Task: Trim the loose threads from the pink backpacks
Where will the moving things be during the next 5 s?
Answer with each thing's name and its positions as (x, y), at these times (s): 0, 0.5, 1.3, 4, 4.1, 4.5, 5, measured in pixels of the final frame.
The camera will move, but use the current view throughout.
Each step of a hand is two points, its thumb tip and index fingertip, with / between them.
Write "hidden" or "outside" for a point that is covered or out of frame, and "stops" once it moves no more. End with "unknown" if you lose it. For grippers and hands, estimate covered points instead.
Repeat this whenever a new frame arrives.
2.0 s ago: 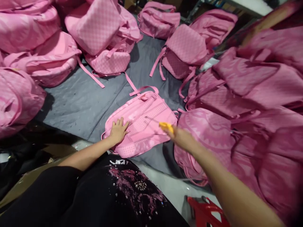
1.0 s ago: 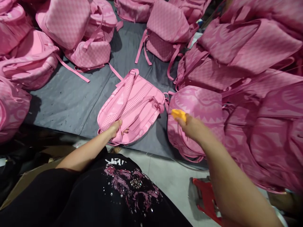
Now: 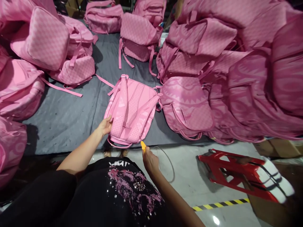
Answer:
yellow air blow gun: (143, 146) (142, 150) (140, 158) (129, 148) (138, 149) (145, 111) (140, 128)
pink backpack: (133, 112) (133, 111) (132, 111) (124, 114) (123, 115) (119, 113) (126, 114)
left hand: (112, 116)/(114, 119) (111, 115)/(117, 117) (119, 120)/(121, 120) (121, 108)/(120, 110) (123, 108)/(122, 111) (116, 101)/(114, 106) (130, 103)/(125, 107)

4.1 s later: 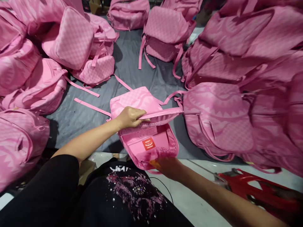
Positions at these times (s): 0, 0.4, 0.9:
yellow air blow gun: (155, 164) (166, 121) (159, 141)
left hand: (144, 119)/(143, 121) (138, 110)/(135, 115) (154, 114)/(147, 118)
right hand: (154, 163)/(153, 162) (164, 125)/(167, 125) (158, 138)/(155, 150)

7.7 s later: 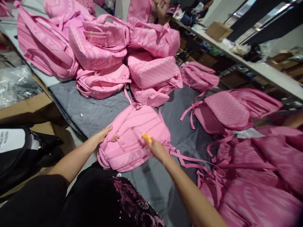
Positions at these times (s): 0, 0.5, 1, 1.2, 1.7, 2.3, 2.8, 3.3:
yellow air blow gun: (147, 139) (150, 131) (181, 143) (162, 171) (195, 188) (151, 197) (148, 179) (151, 186)
pink backpack: (134, 137) (133, 137) (134, 136) (134, 138) (139, 142) (143, 143) (143, 141) (144, 139)
left hand: (114, 124)/(119, 133) (116, 126)/(118, 133) (127, 148)/(129, 136) (130, 169)/(135, 154) (140, 156)/(140, 155) (119, 138)/(119, 139) (125, 140)/(129, 142) (121, 135)/(130, 139)
right hand: (148, 136)/(150, 139) (144, 136)/(146, 138) (168, 150)/(171, 151) (168, 165)/(169, 164) (189, 192)/(188, 189) (150, 203)/(152, 204) (145, 183)/(147, 184) (150, 190)/(151, 190)

